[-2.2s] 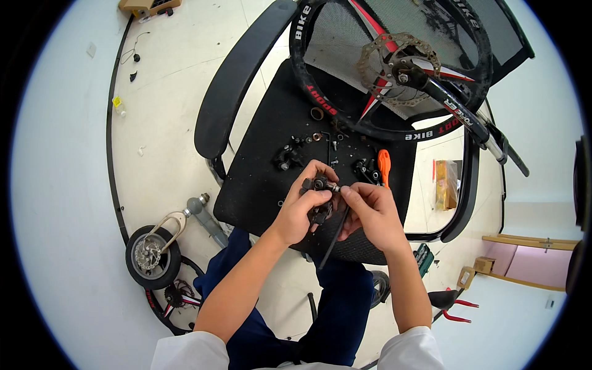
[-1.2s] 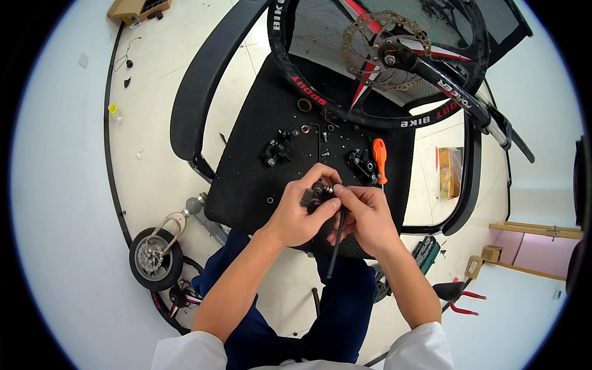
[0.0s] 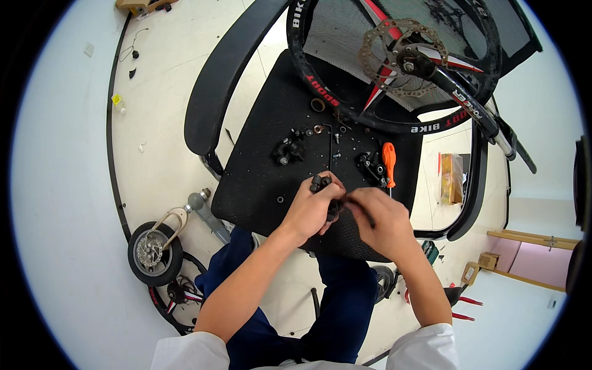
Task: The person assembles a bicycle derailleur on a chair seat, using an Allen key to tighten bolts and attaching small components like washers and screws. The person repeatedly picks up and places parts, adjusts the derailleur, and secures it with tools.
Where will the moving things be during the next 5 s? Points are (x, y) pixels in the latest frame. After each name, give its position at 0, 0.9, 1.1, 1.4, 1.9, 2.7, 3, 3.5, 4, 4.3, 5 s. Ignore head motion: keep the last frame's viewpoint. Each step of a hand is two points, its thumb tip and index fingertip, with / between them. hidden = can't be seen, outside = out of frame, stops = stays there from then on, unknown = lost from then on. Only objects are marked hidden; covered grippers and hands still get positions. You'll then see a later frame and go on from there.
black derailleur / brake caliper assembly: (325, 194) (335, 199) (331, 203) (325, 199) (327, 201) (325, 190) (325, 204) (300, 193) (301, 177) (312, 184) (316, 186)
large black Allen key: (345, 203) (373, 180) (374, 193) (357, 200) (344, 236) (358, 207) (363, 196) (347, 172) (324, 184) (334, 214) (343, 194)
left hand: (339, 190)/(342, 195) (354, 203)/(353, 202) (352, 197)/(352, 199) (347, 198)/(347, 197) (346, 201)/(344, 198) (345, 208)/(344, 212) (346, 206)/(343, 209) (314, 174)/(324, 181) (295, 151)/(304, 155) (321, 166)/(328, 177) (332, 190)/(334, 201)
right hand: (353, 207)/(353, 194) (365, 203)/(362, 207) (372, 201)/(380, 180) (358, 206)/(360, 196) (358, 201)/(344, 209) (313, 223)/(312, 223) (391, 129)/(385, 150) (364, 150)/(366, 149) (324, 193)/(321, 219) (326, 233)/(323, 255) (292, 232)/(298, 223)

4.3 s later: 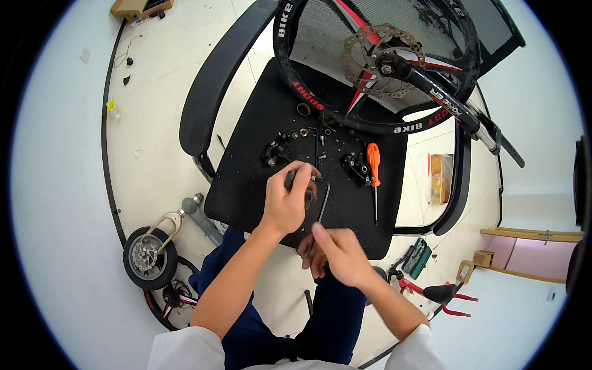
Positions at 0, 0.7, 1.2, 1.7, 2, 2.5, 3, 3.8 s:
black derailleur / brake caliper assembly: (301, 183) (304, 186) (306, 187) (295, 191) (302, 202) (307, 196) (312, 187) (322, 204)
large black Allen key: (322, 211) (330, 193) (336, 181) (339, 161) (340, 184) (340, 189) (332, 189) (322, 254)
left hand: (308, 166)/(315, 177) (319, 188)/(322, 200) (319, 187)/(317, 198) (300, 179)/(311, 186) (308, 183)/(325, 197) (326, 210)/(319, 207) (323, 194)/(317, 201) (328, 180)/(337, 200)
right hand: (314, 229)/(312, 251) (280, 226)/(286, 218) (349, 118)/(344, 134) (350, 147)/(354, 139) (340, 189)/(350, 175) (337, 189)/(350, 181) (331, 192)/(326, 214) (334, 244)/(332, 229)

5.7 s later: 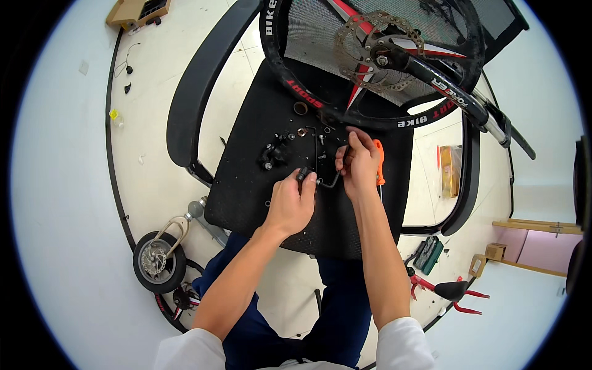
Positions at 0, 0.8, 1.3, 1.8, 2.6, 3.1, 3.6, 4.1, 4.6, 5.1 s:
black derailleur / brake caliper assembly: (306, 178) (296, 200) (286, 181) (307, 191) (320, 194) (309, 186) (299, 191) (318, 217) (303, 203) (320, 214)
large black Allen key: (337, 178) (340, 186) (323, 186) (330, 204) (333, 192) (335, 185) (340, 178) (346, 211) (345, 202) (355, 206)
left hand: (314, 176)/(310, 192) (300, 180)/(315, 195) (300, 182)/(299, 190) (319, 193)/(314, 187) (317, 199)/(324, 200) (315, 177)/(317, 195) (299, 171)/(312, 188) (336, 225)/(340, 229) (328, 215)/(315, 221) (328, 231)/(339, 202)
right hand: (354, 132)/(346, 130) (343, 188)/(357, 166) (320, 189)/(330, 194) (328, 210)/(310, 243) (283, 253)/(283, 246) (350, 115)/(341, 127) (362, 153)/(380, 132) (357, 201)/(369, 183) (341, 197)/(357, 188) (348, 187)/(357, 177)

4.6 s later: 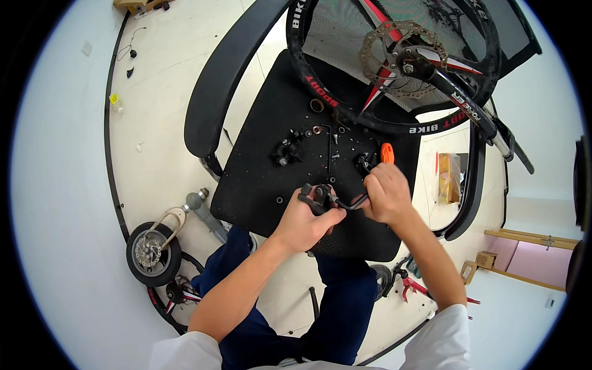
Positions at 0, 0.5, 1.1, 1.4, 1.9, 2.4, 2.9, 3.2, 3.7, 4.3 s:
black derailleur / brake caliper assembly: (319, 201) (337, 213) (340, 216) (312, 202) (317, 197) (324, 185) (329, 202) (339, 207) hidden hidden
large black Allen key: (359, 202) (367, 206) (353, 196) (346, 191) (337, 193) (342, 190) (323, 253) hidden hidden hidden
left hand: (343, 214)/(331, 219) (345, 230)/(357, 201) (340, 224)/(349, 196) (318, 170)/(325, 197) (325, 177)/(324, 206) (336, 174)/(328, 193) (336, 174)/(338, 202) (347, 185)/(348, 209) (336, 192)/(338, 206) (352, 204)/(352, 221)
right hand: (355, 196)/(372, 188) (360, 187)/(370, 178) (340, 166)/(340, 163) (340, 185)/(350, 189) (337, 194)/(345, 200) (348, 186)/(322, 200) (331, 253)/(333, 243) (316, 257)/(325, 245) (287, 204)/(291, 185) (266, 228)/(293, 231)

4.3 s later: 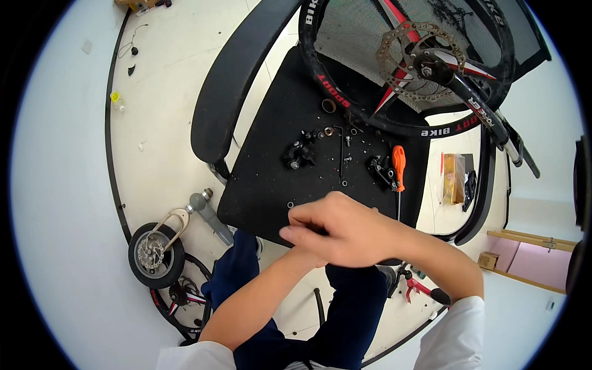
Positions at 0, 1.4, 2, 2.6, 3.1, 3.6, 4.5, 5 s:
black derailleur / brake caliper assembly: hidden (327, 201) (310, 182) (360, 210) (368, 211) (367, 210) (371, 213) (353, 184)
large black Allen key: hidden (364, 187) (340, 174) (372, 243) (377, 238) (383, 218) (391, 184) (391, 212)
left hand: (364, 208)/(364, 225) (324, 172)/(341, 192) (298, 152)/(320, 173) (369, 214)/(359, 192) (363, 226)/(355, 211) (367, 225)/(358, 217) (371, 234)/(363, 225) (356, 201)/(350, 190)
right hand: (280, 238)/(307, 240) (394, 150)/(393, 162) (347, 180)/(356, 185) (377, 222)/(376, 260) (381, 228)/(382, 260) (362, 272)/(375, 269) (373, 104)/(380, 132) (348, 168)/(341, 182)

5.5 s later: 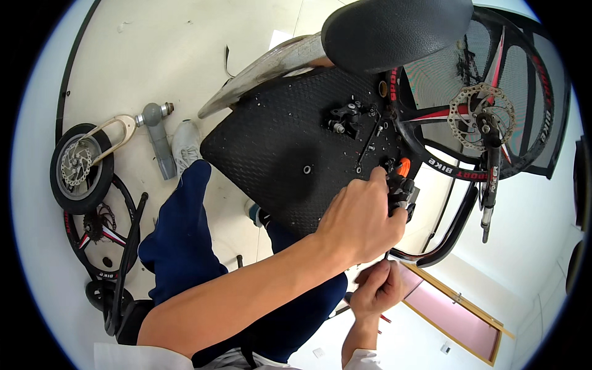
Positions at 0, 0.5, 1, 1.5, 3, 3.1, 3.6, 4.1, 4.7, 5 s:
black derailleur / brake caliper assembly: (400, 192) (391, 207) (393, 178) (397, 207) (391, 214) (385, 199) (384, 206) (381, 179) (387, 189) (371, 189)
large black Allen key: (388, 253) (409, 194) (384, 239) (417, 190) (388, 263) (392, 244) (437, 201) (375, 201) (428, 193) (426, 200)
left hand: (393, 209)/(376, 198) (385, 222)/(376, 219) (396, 194)/(385, 192) (393, 229)/(384, 221) (387, 238)/(384, 226) (385, 226)/(383, 217) (384, 226)/(378, 227) (382, 197)/(380, 178) (374, 201)/(372, 182) (371, 215)/(361, 203)
right hand: (377, 261)/(370, 275) (431, 143)/(423, 166) (367, 258)/(359, 272) (435, 148)/(424, 164) (440, 222)/(436, 230) (441, 238)/(448, 235) (469, 157)/(464, 162) (346, 234)/(340, 244) (458, 174)/(447, 192) (460, 169)/(452, 194)

